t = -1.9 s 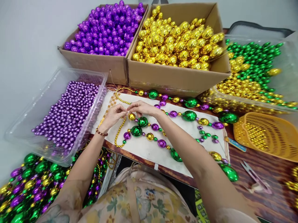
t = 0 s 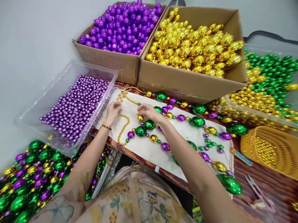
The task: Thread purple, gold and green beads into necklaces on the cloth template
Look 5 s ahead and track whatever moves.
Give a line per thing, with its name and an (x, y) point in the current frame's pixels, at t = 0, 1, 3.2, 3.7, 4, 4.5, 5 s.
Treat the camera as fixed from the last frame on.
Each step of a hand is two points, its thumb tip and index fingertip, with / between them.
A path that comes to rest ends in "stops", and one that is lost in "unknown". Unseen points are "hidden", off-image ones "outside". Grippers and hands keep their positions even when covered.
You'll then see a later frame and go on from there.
purple, gold and green bead necklace: (165, 147) (154, 139) (190, 161) (195, 149) (193, 147) (170, 147) (196, 165)
pink thread snips: (260, 195) (260, 195) (237, 161) (158, 127) (152, 125) (174, 121) (271, 199)
left hand: (121, 107)/(120, 105) (128, 94)/(129, 97) (158, 116)/(157, 120) (143, 114)/(143, 116) (144, 116)/(145, 117) (146, 116)/(147, 119) (167, 121)/(165, 123)
right hand: (138, 113)/(138, 110) (139, 116)/(136, 116) (216, 159)/(214, 157) (152, 130)/(152, 129) (150, 127)/(146, 129) (171, 126)/(164, 127) (265, 199)/(267, 203)

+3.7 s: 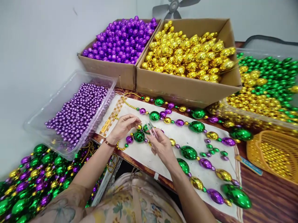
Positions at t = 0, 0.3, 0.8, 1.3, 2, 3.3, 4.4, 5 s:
purple, gold and green bead necklace: (187, 152) (185, 151) (164, 151) (191, 170) (191, 168) (198, 171) (202, 185) (166, 151)
pink thread snips: (152, 131) (146, 129) (167, 125) (286, 215) (273, 214) stops
small green bead: (224, 154) (224, 154) (224, 154) (224, 154) (224, 154) (224, 154) hidden (135, 126)
left hand: (137, 118)/(138, 120) (138, 120)/(140, 121) (141, 121)/(142, 124) (160, 125)/(160, 127) (158, 125)/(153, 129) (175, 132)/(179, 128) (259, 164)/(256, 167) (137, 126)/(138, 123)
right hand: (146, 134)/(148, 133) (144, 131)/(141, 133) (164, 130)/(159, 132) (278, 214)/(283, 219) (154, 122)/(152, 122) unknown

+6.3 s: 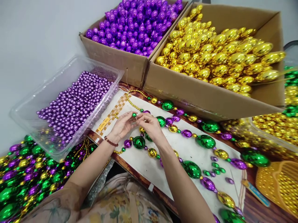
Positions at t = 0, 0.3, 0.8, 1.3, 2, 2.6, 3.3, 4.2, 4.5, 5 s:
small green bead: (134, 115) (134, 115) (134, 116) (136, 117) (136, 117) (137, 118) (134, 122) (138, 129) stops
left hand: (134, 113)/(135, 114) (135, 113)/(134, 114) (134, 113)/(134, 116) (137, 115)/(137, 116) (136, 117)/(136, 116) (136, 117)/(136, 113) (134, 122)/(136, 114) (134, 111)/(132, 116) (125, 104)/(125, 107) (118, 111)/(117, 112)
right hand: (137, 121)/(138, 124) (137, 121)/(137, 124) (136, 122)/(138, 125) (136, 121)/(137, 124) (137, 120)/(136, 122) (135, 121)/(139, 120) (136, 124)/(136, 117) (134, 118)/(132, 114) (134, 112)/(132, 114) (143, 112)/(143, 113)

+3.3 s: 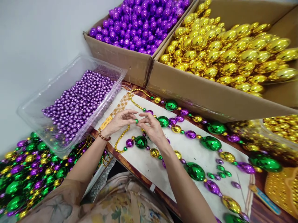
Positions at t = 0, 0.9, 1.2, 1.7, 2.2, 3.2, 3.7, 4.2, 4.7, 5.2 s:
purple, gold and green bead necklace: (155, 152) (155, 155) (155, 154) (155, 154) (165, 177) (166, 172) (154, 155) (166, 167) stops
small green bead: (136, 121) (140, 128) (140, 128) (140, 128) (138, 127) (133, 125) (131, 121) (131, 120) (130, 123) hidden
left hand: (136, 121)/(138, 114) (136, 110)/(135, 115) (127, 103)/(128, 105) (120, 110)/(120, 111) (126, 105)/(122, 107) (137, 114)/(135, 116) (132, 113)/(129, 116) (130, 114)/(128, 118) (132, 118)/(130, 119) (131, 115)/(129, 117)
right hand: (138, 123)/(138, 116) (136, 117)/(134, 113) (136, 111)/(134, 113) (146, 111)/(146, 113) (143, 101)/(144, 104) (129, 90)/(130, 91) (135, 106)/(136, 101) (139, 113)/(140, 116) (135, 117)/(134, 120) (131, 116)/(133, 118)

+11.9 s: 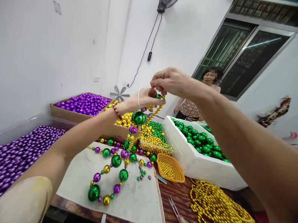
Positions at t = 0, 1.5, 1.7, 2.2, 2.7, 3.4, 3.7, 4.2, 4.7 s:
purple, gold and green bead necklace: (127, 155) (125, 146) (126, 157) (130, 158) (128, 164) (119, 159) (118, 162) (116, 166) (118, 176)
small green bead: (159, 97) hidden hidden hidden hidden (124, 135) (114, 148) hidden hidden
left hand: (167, 102)/(158, 101) (159, 81)/(157, 81) (154, 96)/(152, 95) (140, 128)/(139, 128) (129, 135)/(127, 136) (129, 132)/(126, 132) (123, 144)/(120, 145) (119, 149)/(116, 150) (120, 164)/(116, 167)
right hand: (149, 86)/(156, 86) (148, 69)/(149, 73) (141, 84)/(143, 86) (134, 117)/(136, 121) (138, 135)/(137, 139) (124, 136)/(117, 133) (125, 142)/(122, 146) (123, 166)/(119, 168) (118, 160)/(116, 161)

